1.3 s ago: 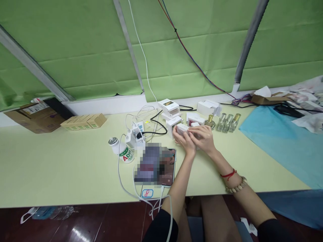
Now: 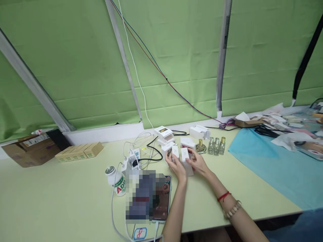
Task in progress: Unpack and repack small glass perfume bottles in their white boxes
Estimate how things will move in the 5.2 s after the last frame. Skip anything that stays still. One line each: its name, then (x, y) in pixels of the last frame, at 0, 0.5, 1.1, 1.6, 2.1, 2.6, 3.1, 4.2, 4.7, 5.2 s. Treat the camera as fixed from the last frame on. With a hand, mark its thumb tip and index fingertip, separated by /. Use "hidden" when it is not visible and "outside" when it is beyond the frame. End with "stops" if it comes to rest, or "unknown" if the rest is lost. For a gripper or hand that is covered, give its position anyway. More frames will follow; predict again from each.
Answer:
white perfume box with dark gold label: (181, 159) (178, 154) (177, 155) (178, 154) (175, 153) (175, 152) (173, 151) (169, 151) stops
white perfume box with red label: (188, 144) (188, 144) (188, 144) (189, 149) (192, 154) (192, 156) (183, 157) (174, 162) stops
left hand: (173, 155)/(167, 152) (180, 155)/(168, 151) (182, 164)/(166, 156) (182, 164)/(166, 155) (179, 163)/(165, 153) (172, 159)/(165, 153) (171, 158)/(165, 152) (202, 171)/(205, 166) (196, 167)/(198, 167) (198, 168)/(201, 165)
right hand: (184, 159)/(185, 149) (183, 170)/(184, 153) (194, 151)/(196, 143) (190, 158)/(192, 152) (196, 158)/(196, 154) (197, 160)/(193, 155) (189, 164)/(184, 152) unknown

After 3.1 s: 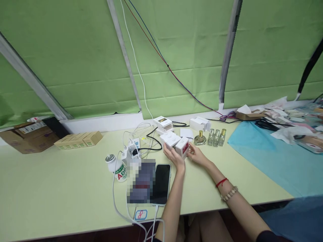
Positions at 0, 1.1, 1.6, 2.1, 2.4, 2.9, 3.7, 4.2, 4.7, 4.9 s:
white perfume box with red label: (182, 147) (173, 152) stops
white perfume box with gold label and printed back: (163, 122) (163, 122) (163, 122) (163, 122) (163, 122) (163, 122) (162, 122) (195, 145) stops
left hand: (170, 148)/(164, 143) (201, 160)/(203, 156) (195, 157)/(197, 157) (196, 158)/(200, 155) (197, 157)/(201, 157) (200, 153)/(204, 156) (201, 152)/(203, 155) (205, 158)/(205, 162) (196, 148)/(201, 149) (196, 145)/(193, 137)

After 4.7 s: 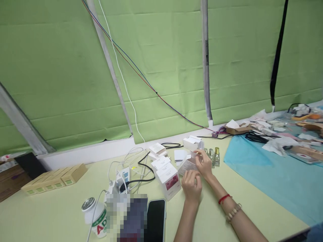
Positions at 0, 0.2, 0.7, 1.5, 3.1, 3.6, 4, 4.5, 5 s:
white perfume box with gold label and printed back: (189, 167) (192, 167) (197, 171) (185, 173) hidden hidden (182, 184) (184, 182) (183, 181)
white folded cardboard insert: (180, 155) (180, 155) (180, 155) (180, 155) (180, 155) (184, 154) (189, 152) (195, 149) (189, 164)
left hand: (193, 175)/(199, 176) (193, 171)/(189, 162) (199, 169)/(184, 161) (193, 173)/(192, 162) unknown
right hand: (199, 155)/(195, 152) (200, 156)/(195, 153) (199, 152)/(195, 154) (192, 162)/(188, 160) unknown

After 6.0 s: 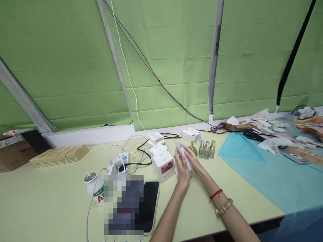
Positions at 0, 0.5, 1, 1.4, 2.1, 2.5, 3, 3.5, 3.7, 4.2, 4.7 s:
white folded cardboard insert: (184, 156) (184, 155) (186, 154) (187, 152) (188, 154) (189, 152) (189, 152) (189, 153) (189, 154) (190, 154) (192, 153)
left hand: (182, 155)/(177, 149) (182, 155)/(176, 148) (183, 155)/(179, 147) (188, 155)/(181, 147) (184, 153)/(182, 146) (185, 154)/(185, 147) (190, 156)/(182, 148) (193, 159)/(182, 149) (188, 157)/(184, 149) (186, 156)/(185, 148) (190, 157)/(188, 149)
right hand: (183, 150)/(180, 145) (182, 153)/(181, 146) (187, 148)/(183, 146) (190, 147)/(186, 145) (189, 148)/(187, 142) (188, 149)/(188, 143) (193, 146)/(183, 147) unknown

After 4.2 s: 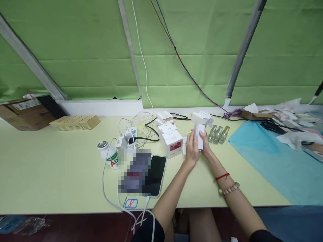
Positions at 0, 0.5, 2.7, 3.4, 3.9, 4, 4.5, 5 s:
white perfume box with gold label and printed back: (185, 146) (185, 146) (185, 146) (185, 146) (197, 151) (197, 152) (187, 148) (188, 156)
white folded cardboard insert: (199, 136) (201, 135) (200, 135) (201, 135) (205, 137) (208, 137) (206, 138) (209, 146)
left hand: (195, 137)/(194, 129) (199, 138)/(198, 130) (198, 136)/(196, 128) (196, 136)/(196, 130) (190, 137)/(195, 133) (192, 138)/(196, 137) (192, 151)/(196, 152) (193, 162)/(196, 155)
right hand: (199, 131)/(197, 128) (201, 131)/(196, 128) (203, 130)/(199, 123) (196, 134)/(198, 125) (209, 132)/(202, 131) (209, 133)/(203, 131) (209, 137)/(207, 133) (204, 142)/(218, 136)

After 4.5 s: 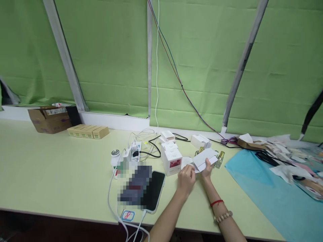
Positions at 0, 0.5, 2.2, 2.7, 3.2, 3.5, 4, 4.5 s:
white perfume box with gold label and printed back: (187, 165) (187, 172) (185, 182) (192, 205) (194, 196) (194, 195) (191, 189) (190, 187)
white folded cardboard insert: (205, 159) (207, 167) (201, 178) (202, 195) (206, 186) (209, 174) (206, 170) (203, 172)
left hand: (191, 170)/(195, 171) (191, 181)/(194, 174) (183, 177)/(178, 168) (196, 196)/(193, 180) (196, 189)/(193, 175) (197, 192)/(191, 178) (196, 190)/(184, 185) (193, 186)/(182, 182)
right hand: (207, 158)/(206, 155) (202, 163)/(215, 158) (202, 173)/(195, 173) (201, 189)/(197, 190) (203, 185)/(199, 170) (210, 167)/(209, 167) (194, 170)/(212, 160) (201, 163)/(205, 164)

